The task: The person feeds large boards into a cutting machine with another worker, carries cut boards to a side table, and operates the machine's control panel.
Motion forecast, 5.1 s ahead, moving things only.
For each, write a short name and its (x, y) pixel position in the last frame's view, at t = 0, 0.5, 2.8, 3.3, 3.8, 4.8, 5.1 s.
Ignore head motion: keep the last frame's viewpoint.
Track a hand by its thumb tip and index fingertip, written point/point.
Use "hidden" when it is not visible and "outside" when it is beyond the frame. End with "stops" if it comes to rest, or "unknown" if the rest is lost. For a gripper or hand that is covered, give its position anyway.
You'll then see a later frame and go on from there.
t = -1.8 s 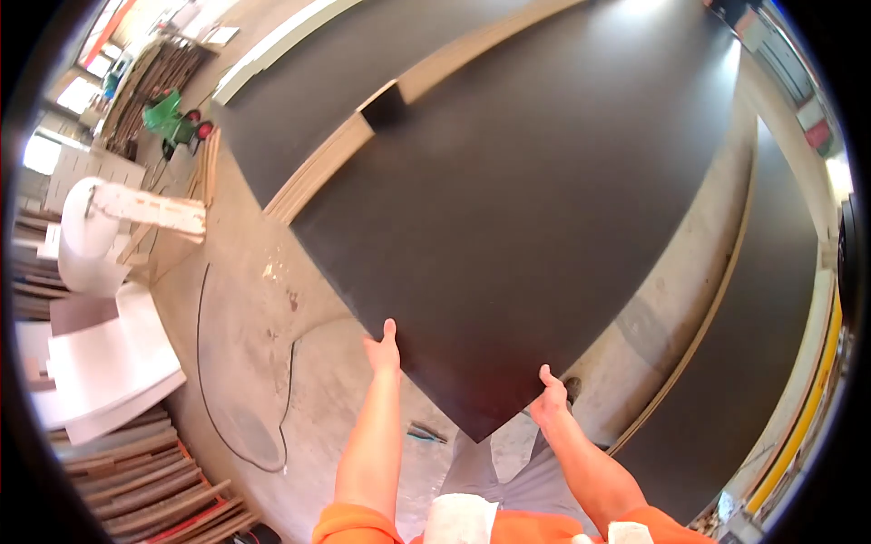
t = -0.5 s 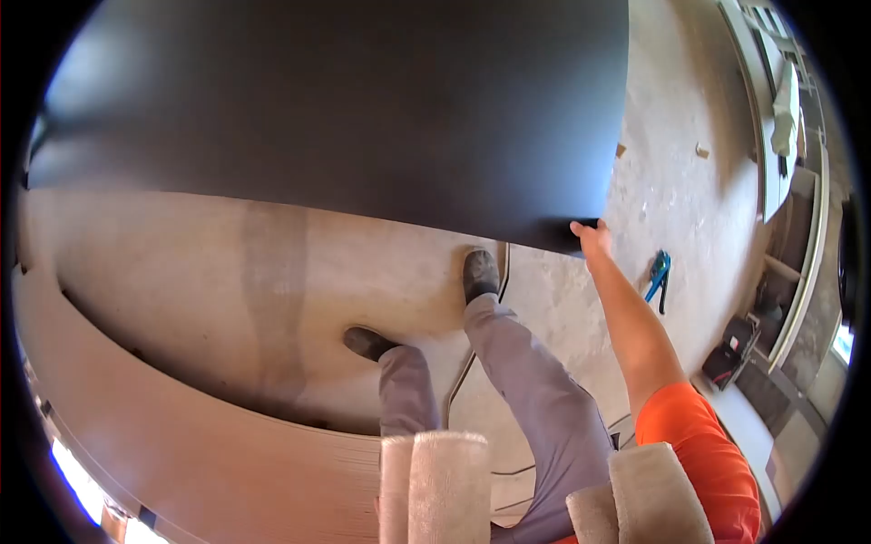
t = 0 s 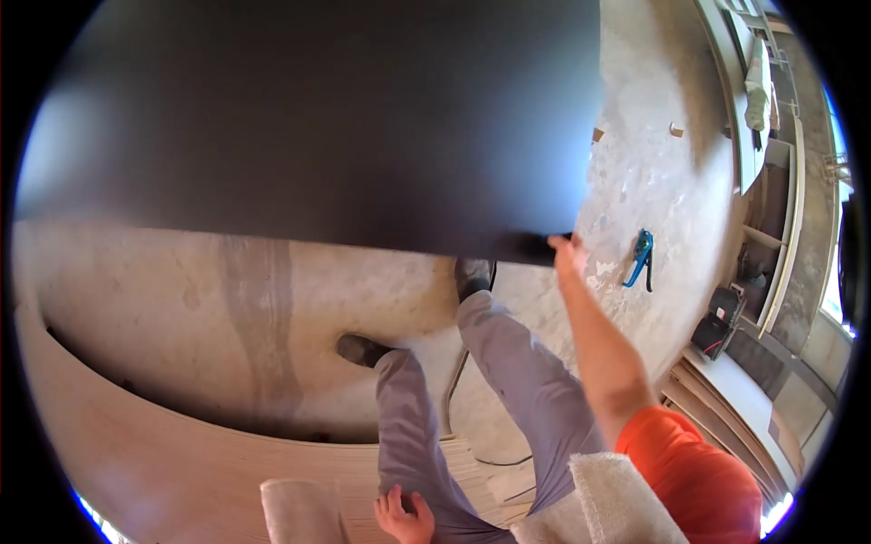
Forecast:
large black board: (340, 109) (342, 154) hidden hidden hidden hidden hidden
left hand: (416, 493)/(397, 484) (435, 338)/(427, 338) unknown
right hand: (552, 238)/(561, 235) (521, 292)/(522, 285) unknown

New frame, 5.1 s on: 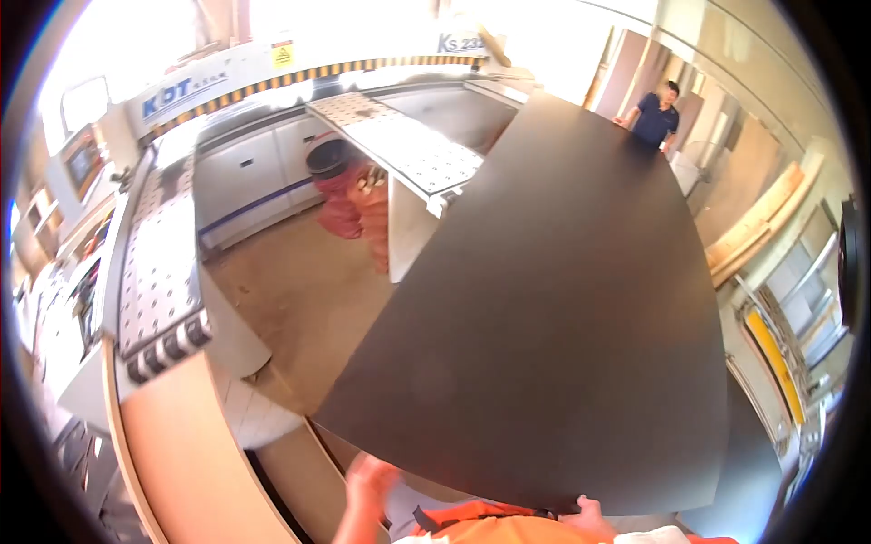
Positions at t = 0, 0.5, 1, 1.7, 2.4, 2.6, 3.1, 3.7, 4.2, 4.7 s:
large black board: (565, 279) (481, 211) (480, 215) (384, 225) (266, 206) (292, 173) (307, 139) (233, 148) (233, 143) (209, 157)
left hand: (381, 466)/(387, 463) (432, 420)/(431, 422) (372, 374)/(380, 382) (310, 368)/(309, 378) (234, 367)/(216, 351) (227, 341)/(204, 330) (179, 294)/(162, 294) (170, 260)/(155, 260) (170, 247)/(156, 244) (169, 248)/(157, 247)
right hand: (580, 489)/(555, 492) (354, 355)/(341, 360) (605, 433)/(610, 432) (489, 413)/(481, 408) (251, 422)/(254, 431) (294, 322)/(297, 323) (334, 192)/(345, 174) (303, 170)/(309, 153) (260, 158)/(264, 145) (212, 178)/(213, 165)

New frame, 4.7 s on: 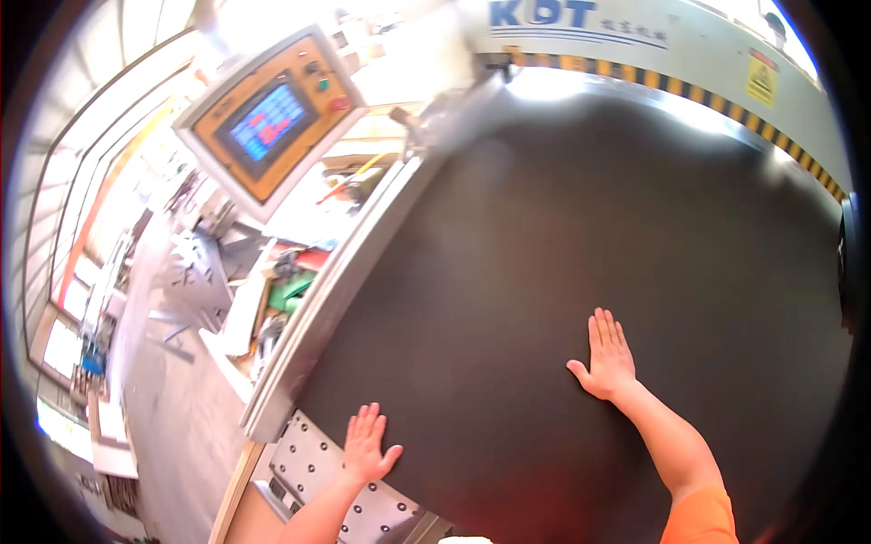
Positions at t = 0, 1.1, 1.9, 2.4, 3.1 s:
large black board: (599, 292) (713, 337) stops
left hand: (399, 449)/(382, 419) (332, 117)/(329, 98) (439, 283)/(446, 251) (426, 387)/(424, 353) (513, 494)/(516, 461)
right hand: (572, 362)/(597, 316) (497, 359)/(519, 314) (500, 364)/(522, 316) (500, 367)/(522, 319) outside

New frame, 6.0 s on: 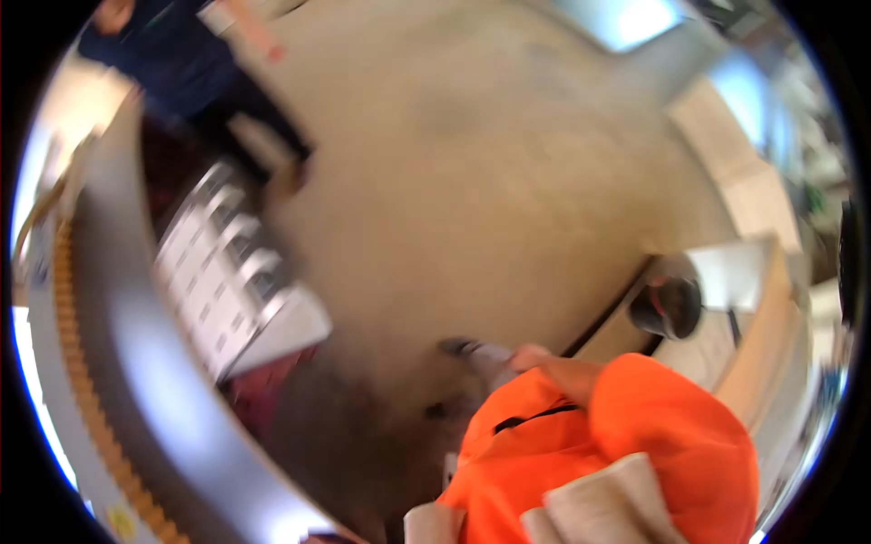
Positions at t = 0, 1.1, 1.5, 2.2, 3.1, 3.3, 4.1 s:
large black board: (157, 360) (157, 360) outside outside (203, 505) (208, 514) hidden

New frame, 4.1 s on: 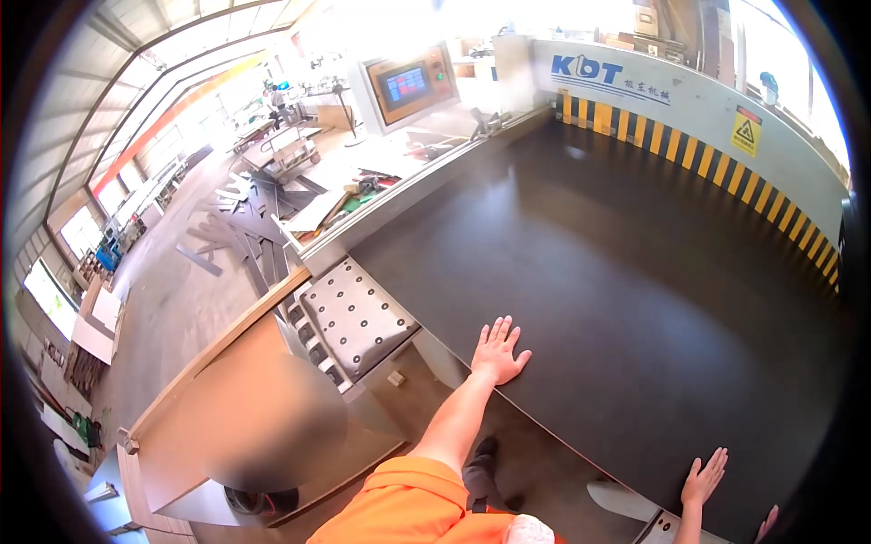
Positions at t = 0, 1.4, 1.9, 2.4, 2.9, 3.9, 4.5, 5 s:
large black board: hidden (686, 302) (682, 299) (674, 282) (675, 254) (670, 238) (666, 223) (645, 203)

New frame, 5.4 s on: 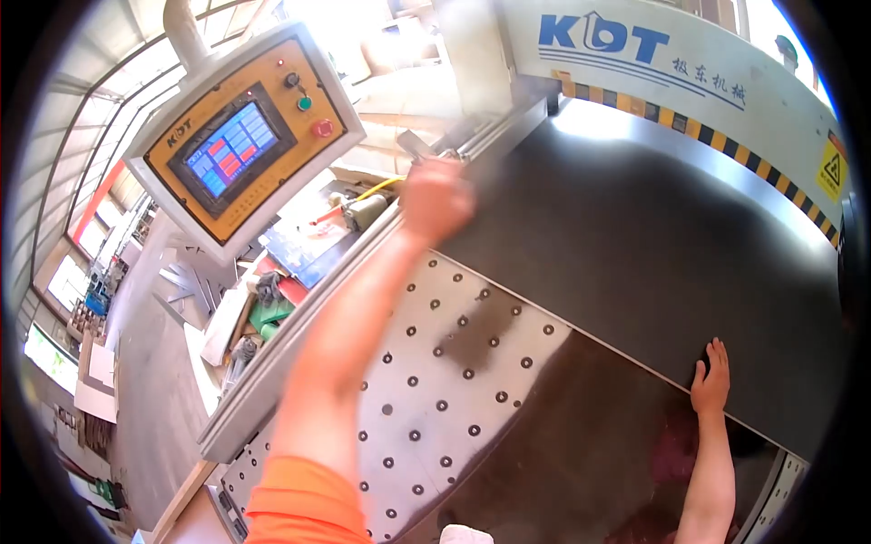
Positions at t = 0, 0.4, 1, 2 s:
large black board: (660, 258) (679, 276) stops
left hand: (464, 188)/(463, 175) (328, 132)/(318, 119) (527, 380)/(540, 371) (535, 453)/(543, 444)
right hand: (705, 364)/(711, 347) (704, 366)/(711, 347) (703, 366)/(712, 348) (706, 386)/(719, 362)

